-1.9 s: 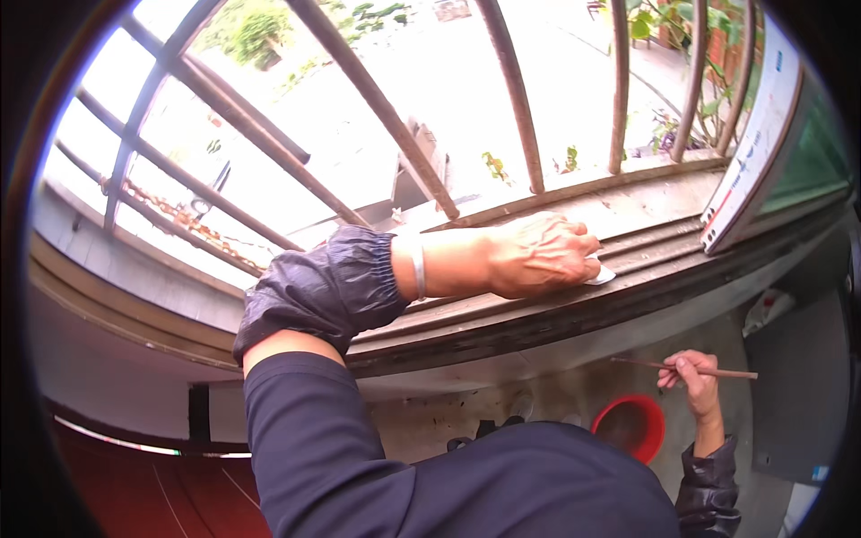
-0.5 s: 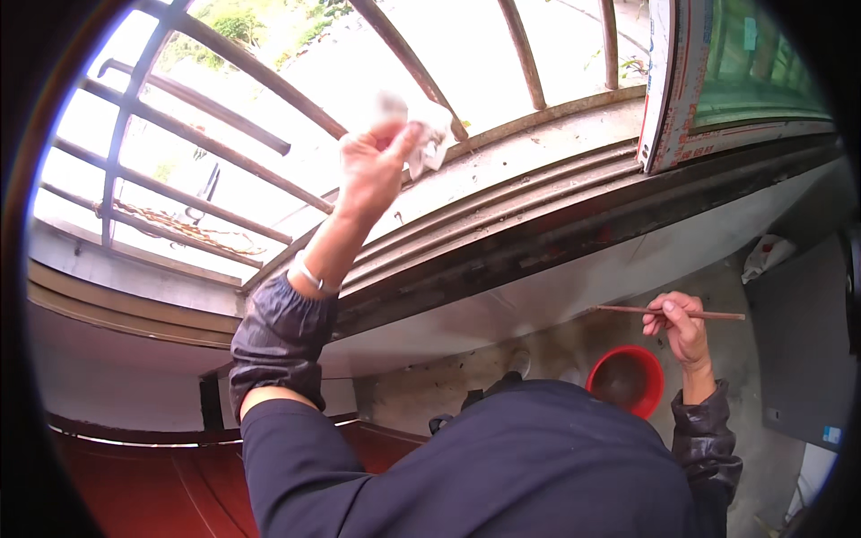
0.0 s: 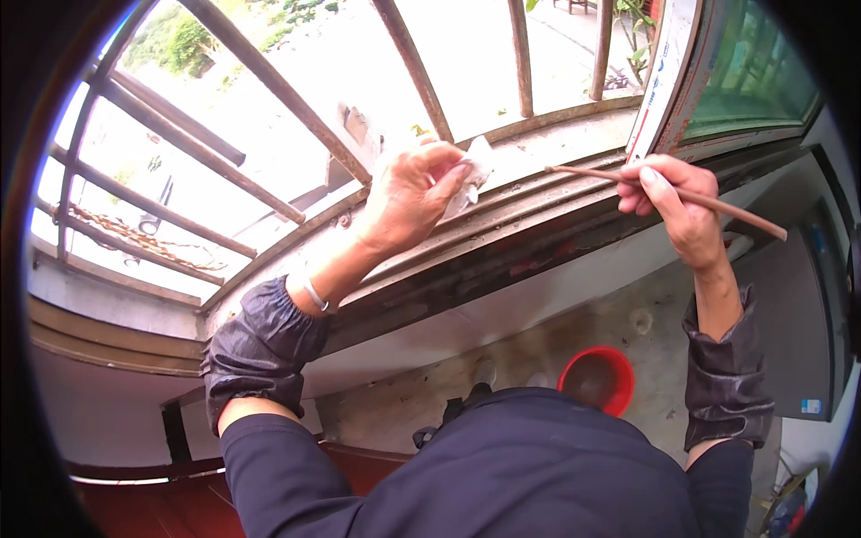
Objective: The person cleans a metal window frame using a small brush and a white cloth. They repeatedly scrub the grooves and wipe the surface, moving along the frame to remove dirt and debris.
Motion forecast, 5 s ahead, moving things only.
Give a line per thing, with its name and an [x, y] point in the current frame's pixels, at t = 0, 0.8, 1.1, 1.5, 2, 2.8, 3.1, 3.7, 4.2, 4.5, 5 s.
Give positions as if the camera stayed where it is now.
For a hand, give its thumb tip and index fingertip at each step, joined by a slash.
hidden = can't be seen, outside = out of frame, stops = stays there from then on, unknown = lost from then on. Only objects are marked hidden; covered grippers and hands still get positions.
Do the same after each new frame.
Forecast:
small white cloth: [470, 175] [521, 180] [509, 187] [498, 185] [453, 154] [389, 115] [449, 178] [457, 209] [481, 202] [481, 204] [434, 219]
thin brown wooden stick (brush): [673, 191] [687, 224] [685, 230] [695, 234] [688, 235] [670, 204] [636, 184] [595, 160] [622, 166] [629, 171] [635, 173]
left hand: [467, 167]/[463, 172] [502, 191]/[524, 179] [485, 193]/[489, 187] [475, 191]/[477, 186] [397, 101]/[399, 105] [390, 96]/[392, 102] [447, 153]/[451, 154] [441, 201]/[454, 184] [453, 218]/[482, 206] [452, 223]/[465, 212] [418, 222]/[421, 213]
right hand: [646, 171]/[626, 174] [682, 207]/[657, 200] [680, 211]/[656, 207] [688, 215]/[663, 211] [679, 217]/[655, 215] [660, 189]/[636, 189] [610, 170]/[588, 176] [539, 164]/[531, 176] [592, 153]/[572, 162] [604, 156]/[585, 164] [607, 157]/[584, 165]

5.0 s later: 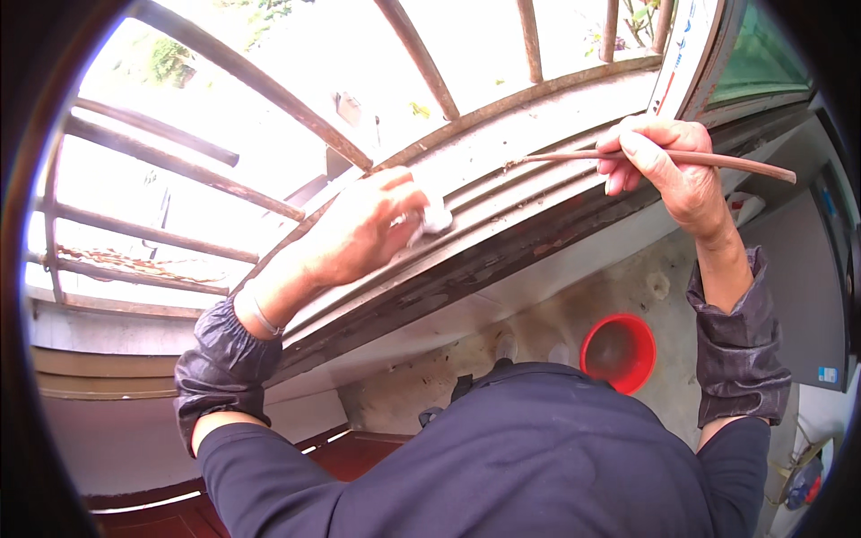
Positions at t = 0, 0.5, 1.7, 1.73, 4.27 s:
small white cloth: [433, 215] [470, 162] [393, 95] [394, 96] hidden
thin brown wooden stick (brush): [662, 156] [671, 146] [682, 130] [684, 127] [617, 63]
left hand: [416, 220]/[418, 210] [465, 165]/[479, 158] [396, 94]/[404, 100] [402, 97]/[408, 103] unknown
right hand: [629, 137]/[601, 145] [664, 129]/[635, 132] [680, 114]/[648, 111] [682, 112]/[651, 110] [610, 94]/[639, 89]

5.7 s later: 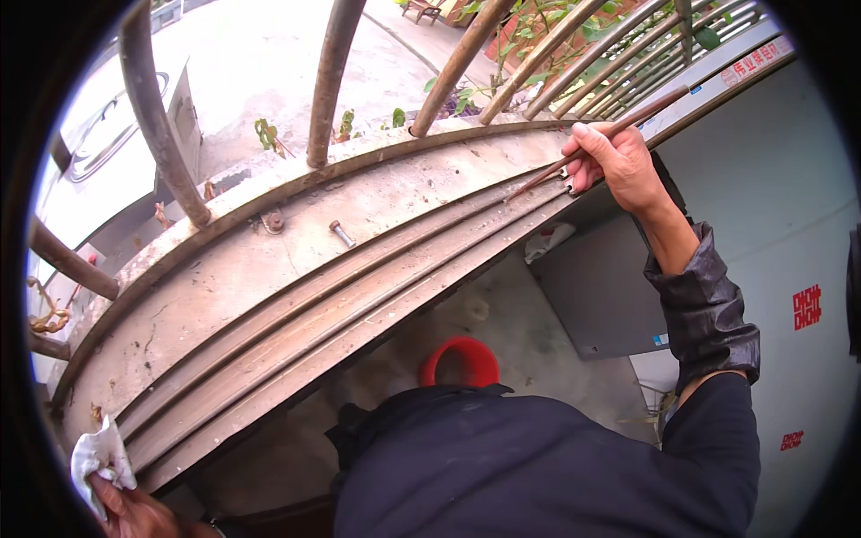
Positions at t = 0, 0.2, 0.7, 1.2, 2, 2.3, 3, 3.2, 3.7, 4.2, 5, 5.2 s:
small white cloth: [102, 460] [108, 454] [104, 454] [96, 439] [519, 178] [508, 200] [410, 256] [388, 244] [407, 248] [426, 255] [345, 169] [362, 97]
thin brown wooden stick (brush): [601, 139] [620, 106] [608, 132] [623, 161] [646, 223] [645, 229] [629, 189] [633, 181] [627, 187] [582, 185] [607, 204] [615, 211]
right hand: [578, 127]/[566, 152] [575, 86]/[552, 92] [576, 130]/[577, 154] [602, 146]/[584, 167] [653, 208]/[629, 209] [653, 215]/[630, 216] [637, 174]/[608, 174] [640, 163]/[606, 163] [635, 170]/[604, 168] [607, 178]/[579, 176] [612, 189]/[583, 189] [620, 193]/[590, 195]

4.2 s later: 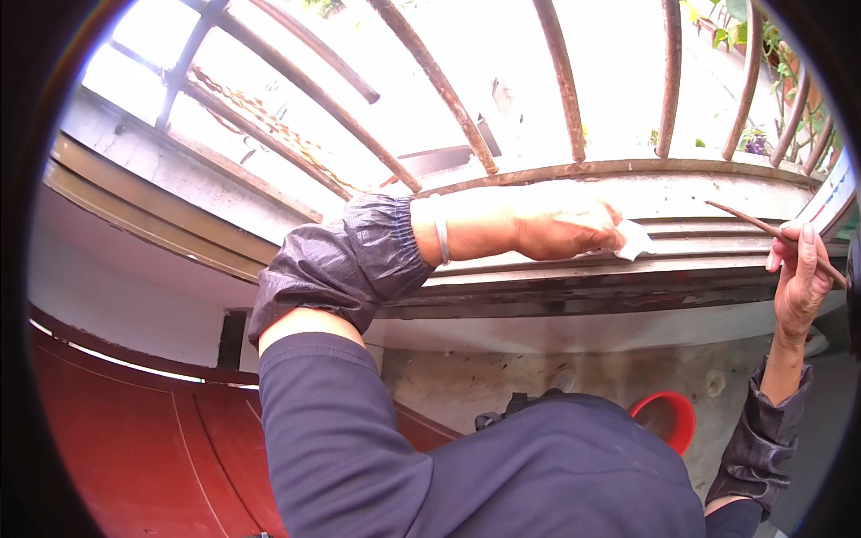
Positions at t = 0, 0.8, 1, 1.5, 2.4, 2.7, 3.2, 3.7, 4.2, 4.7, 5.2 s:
small white cloth: [631, 241] [592, 163] [614, 117] [628, 131] [587, 234] [624, 230] [598, 234] [614, 235] [614, 237] [511, 110] [491, 156]
thin brown wooden stick (brush): [786, 237] [797, 258] [803, 270] [811, 284] [728, 227] [751, 236] [732, 225] [738, 226] [771, 258] [769, 254] [774, 247]
left hand: [609, 249]/[606, 248] [600, 153]/[603, 161] [612, 104]/[617, 108] [628, 112]/[629, 115] [576, 218]/[568, 207] [617, 219]/[601, 219] [582, 230]/[575, 206] [591, 242]/[621, 232] [578, 245]/[597, 236] [511, 147]/[510, 133] [498, 158]/[493, 145]
right hand: [807, 235]/[785, 226] [801, 240]/[777, 235] [808, 247]/[784, 244] [822, 269]/[799, 260] [680, 208]/[664, 220] [710, 217]/[695, 230] [703, 210]/[685, 224] [724, 204]/[701, 219] [783, 247]/[757, 238] [774, 235]/[746, 236] [783, 232]/[759, 227]

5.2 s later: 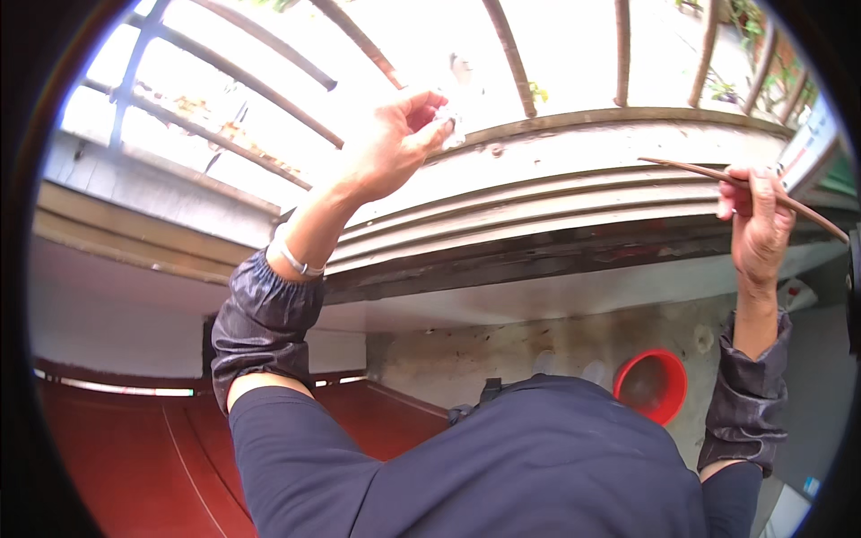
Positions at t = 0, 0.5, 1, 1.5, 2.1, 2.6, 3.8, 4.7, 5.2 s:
small white cloth: [445, 124] [334, 207] [284, 256] [413, 221] [273, 244] [280, 252] [284, 254] [258, 261] [328, 240]
thin brown wooden stick (brush): [751, 187] [725, 157] [716, 175] [735, 193] [687, 167] [298, 184] [293, 192] [279, 206] [345, 174]
left hand: [453, 124]/[447, 113] [273, 253]/[269, 254] [277, 260]/[277, 268] [397, 219]/[395, 232] [274, 237]/[275, 248] [271, 255]/[276, 252] [284, 266]/[273, 248] [258, 279]/[251, 263] [320, 246]/[319, 232]
right hand: [758, 171]/[733, 168] [758, 156]/[734, 147] [741, 168]/[715, 164] [715, 177]/[697, 174] [715, 153]/[685, 157] [265, 227]/[265, 221] [270, 225]/[282, 230] [255, 244]/[269, 248] [309, 223]/[319, 229]

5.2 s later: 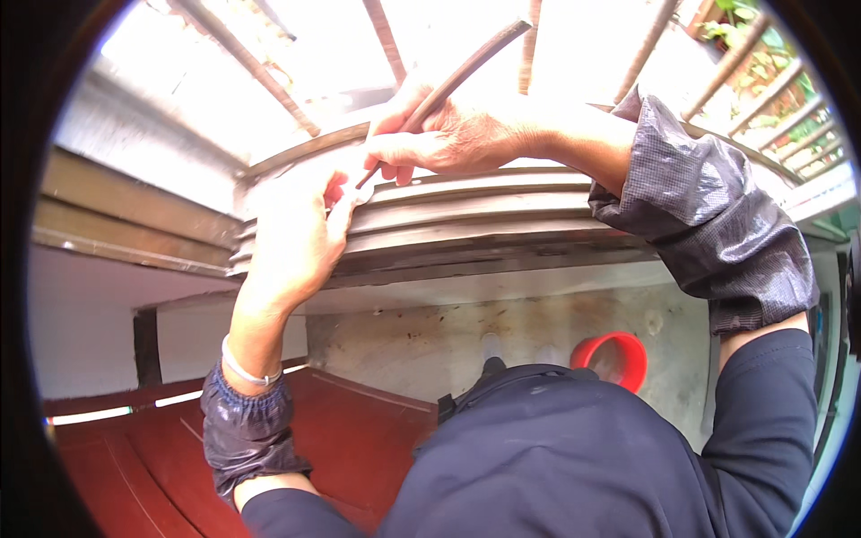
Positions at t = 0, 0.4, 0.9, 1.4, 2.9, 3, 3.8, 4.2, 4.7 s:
small white cloth: [357, 191] [515, 169] [660, 173] [657, 134] [561, 186] [576, 188] [632, 188] [634, 185] [629, 168]
thin brown wooden stick (brush): [437, 100] [637, 115] [745, 165] [765, 129] [679, 153] [690, 159] [756, 184] [737, 186] [716, 164]
left hand: [345, 198]/[343, 180] [497, 177]/[498, 142] [657, 174]/[655, 147] [654, 131]/[652, 110] [552, 187]/[539, 182] [566, 188]/[554, 182] [622, 187]/[629, 187] [619, 187]/[633, 183] [612, 177]/[631, 170]
right hand: [368, 158]/[367, 170] [583, 138]/[565, 153] [719, 167]/[701, 168] [744, 124]/[712, 122] [635, 169]/[611, 171] [649, 173]/[626, 175] [746, 177]/[725, 174] [717, 176]/[698, 182] [701, 156]/[681, 164]

